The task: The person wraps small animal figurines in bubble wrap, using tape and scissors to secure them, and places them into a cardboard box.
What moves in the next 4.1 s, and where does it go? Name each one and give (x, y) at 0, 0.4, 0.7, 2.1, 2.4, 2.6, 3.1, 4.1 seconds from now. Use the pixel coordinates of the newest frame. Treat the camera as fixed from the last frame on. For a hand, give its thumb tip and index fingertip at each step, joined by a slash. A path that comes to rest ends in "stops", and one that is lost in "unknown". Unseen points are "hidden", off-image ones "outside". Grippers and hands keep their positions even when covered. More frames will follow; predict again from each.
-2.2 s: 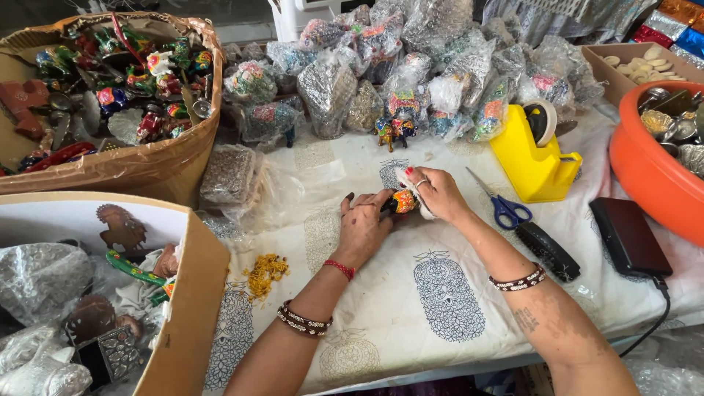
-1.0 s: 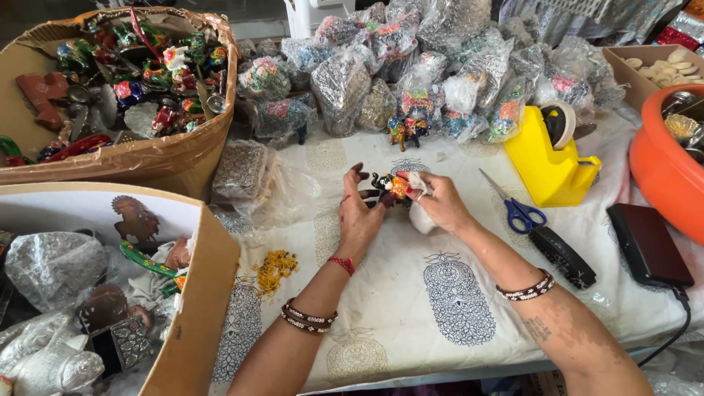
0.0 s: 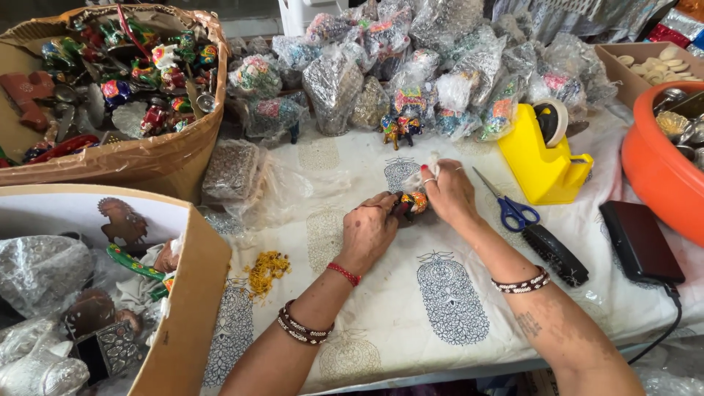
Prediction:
black and orange elephant figurine: (409, 204) (409, 204) (409, 205) (398, 209) (402, 208) (403, 207) (397, 203) (386, 196)
white wiping cloth: (424, 179) (394, 199) (408, 184) (394, 183) (396, 184) (397, 184) (403, 191) (415, 202)
left hand: (393, 212)/(396, 197) (394, 217)/(390, 208) (392, 216)/(394, 200) (390, 218)/(391, 202) (392, 213)/(389, 206) (391, 217)/(390, 203) (394, 215)/(390, 204) (376, 192)/(365, 194)
right hand: (425, 169)/(429, 175) (393, 196)/(393, 185) (415, 173)/(414, 176) (396, 188)/(388, 170) (387, 205)/(375, 180) (403, 183)/(392, 172) (386, 210)/(373, 178) (410, 211)/(405, 188)

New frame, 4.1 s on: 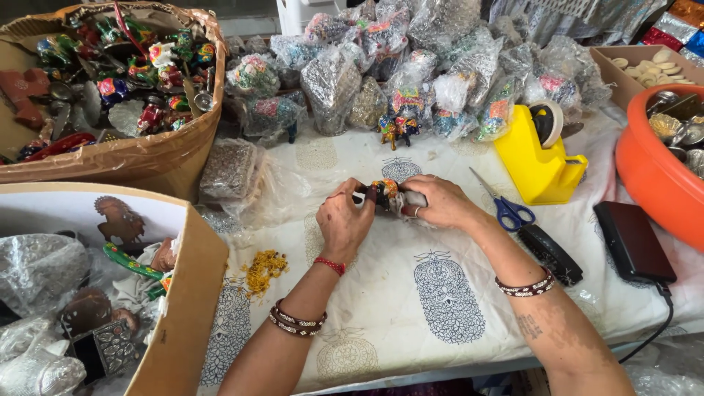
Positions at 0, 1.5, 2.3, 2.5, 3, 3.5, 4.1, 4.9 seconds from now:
white wiping cloth: (412, 201) hidden (402, 200) (397, 199) (404, 199) (407, 200) (416, 203) (422, 174)
left hand: (374, 190)/(363, 192) (382, 212)/(377, 195) (384, 212)/(377, 200) (382, 213)/(377, 200) (384, 212)/(378, 200) (389, 207)/(380, 200) (385, 205)/(375, 200) (382, 205)/(376, 196)
right hand: (408, 210)/(403, 187) (382, 203)/(374, 181) (401, 182)/(396, 171) (392, 189)/(387, 175) (402, 181)/(398, 168) (410, 175)/(405, 171) (417, 179)/(418, 168) (432, 173)/(431, 160)

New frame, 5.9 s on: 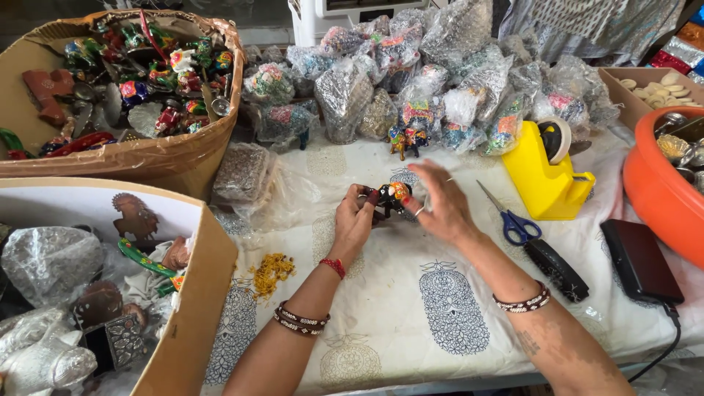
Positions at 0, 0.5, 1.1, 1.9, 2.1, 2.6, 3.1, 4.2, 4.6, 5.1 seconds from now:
black and orange elephant figurine: (395, 196) (406, 196) (409, 195) stops
left hand: (376, 192)/(372, 194) (382, 212)/(385, 190) (373, 198)/(375, 195) (383, 207)/(378, 195) (385, 205)/(380, 201) (383, 205)/(376, 199) (386, 209)/(383, 195) (389, 207)/(386, 198) (390, 207)/(385, 193) (380, 201)/(377, 194)
right hand: (405, 199)/(413, 165) (400, 206)/(402, 179) (405, 206)/(408, 179) (404, 209)/(405, 183) stops

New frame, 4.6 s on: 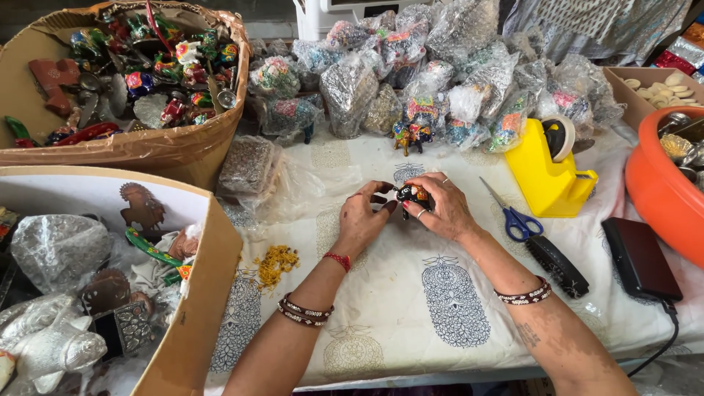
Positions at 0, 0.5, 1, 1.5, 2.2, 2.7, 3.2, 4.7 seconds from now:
black and orange elephant figurine: (414, 197) (414, 197) (413, 196) (415, 196) (417, 196) (463, 161) (418, 186) (414, 198)
left hand: (393, 204)/(388, 190) (383, 198)/(381, 191) (389, 206)/(392, 194) (386, 207)/(393, 185) (367, 187)/(367, 183) (375, 185)/(371, 185) (388, 186)/(382, 173) (391, 191)/(387, 175)
right hand: (408, 206)/(410, 184) (409, 206)/(411, 184) (409, 206)/(409, 185) (408, 206)/(410, 185) (410, 206)/(413, 185) (461, 159)/(462, 153) (410, 195)/(424, 168) (438, 176)/(446, 153)

